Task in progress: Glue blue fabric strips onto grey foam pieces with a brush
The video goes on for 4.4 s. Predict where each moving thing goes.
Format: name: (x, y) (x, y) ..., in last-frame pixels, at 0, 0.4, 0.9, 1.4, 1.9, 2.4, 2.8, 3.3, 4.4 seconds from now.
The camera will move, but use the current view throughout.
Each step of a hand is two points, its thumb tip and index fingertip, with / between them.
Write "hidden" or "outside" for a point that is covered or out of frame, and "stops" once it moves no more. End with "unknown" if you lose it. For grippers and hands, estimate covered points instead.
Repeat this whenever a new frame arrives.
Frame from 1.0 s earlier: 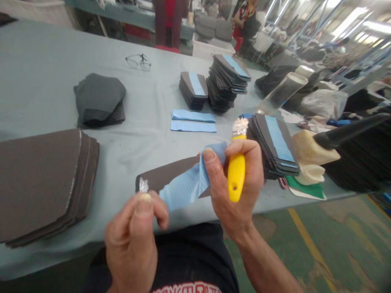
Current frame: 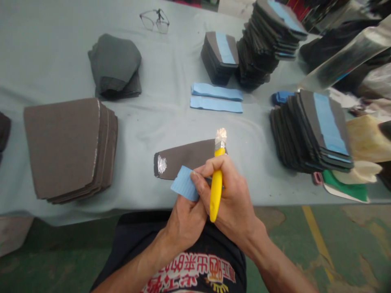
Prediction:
yellow-handled glue brush: (218, 173) (191, 160) (178, 155) (175, 147) (175, 146) stops
light blue fabric strip: (191, 186) (177, 179) (164, 174) (166, 166) (167, 165) (168, 166) (169, 165) (180, 165) (189, 167)
right hand: (195, 174)/(203, 178) (173, 169)/(181, 169) (165, 166)/(169, 164) (165, 160)/(170, 155) (165, 160)/(170, 156) (166, 160)/(170, 155) (165, 160)/(169, 155) (167, 160)/(167, 156) (166, 159)/(162, 153)

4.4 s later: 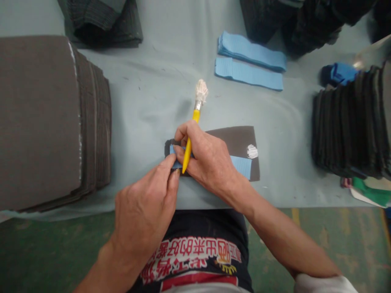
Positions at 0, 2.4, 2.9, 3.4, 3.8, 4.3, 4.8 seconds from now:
yellow-handled glue brush: (194, 128) (282, 144) (281, 144) (306, 145) (266, 154) (263, 159) (266, 158)
light blue fabric strip: (211, 163) (216, 149) (212, 149) (214, 150) (209, 151) (209, 151) (212, 148)
tapered grey foam piece: (223, 145) (223, 145) (223, 145) (223, 145) (216, 151) (218, 151) (221, 151)
right hand: (179, 149)/(174, 141) (258, 146)/(266, 147) (257, 146)/(263, 144) (275, 144)/(278, 143) (249, 161)/(243, 163) (248, 166)/(244, 166) (252, 167)/(247, 165)

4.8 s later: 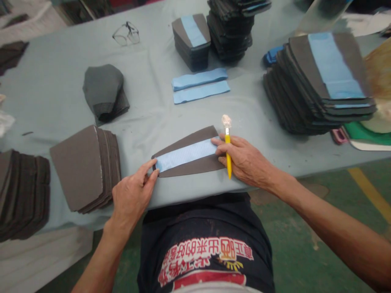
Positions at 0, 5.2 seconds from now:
yellow-handled glue brush: (228, 146) (238, 154)
dark grey fabric piece: (103, 88) (149, 89)
left hand: (153, 173)/(152, 162) (144, 100)/(146, 107)

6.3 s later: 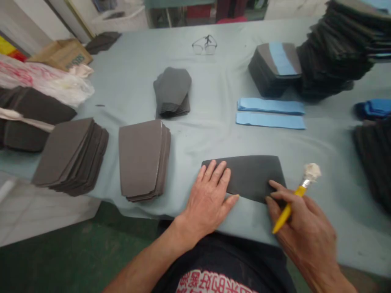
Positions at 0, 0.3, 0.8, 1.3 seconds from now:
yellow-handled glue brush: (296, 198) (312, 206) (205, 179) (177, 174)
dark grey fabric piece: (247, 177) (240, 177) stops
left hand: (238, 196)/(229, 170) (193, 197)/(195, 174) (137, 172)/(145, 161) (132, 175)/(141, 162)
right hand: (267, 198)/(270, 197) (273, 202)/(279, 202) (205, 165)/(203, 181) (176, 161)/(180, 177)

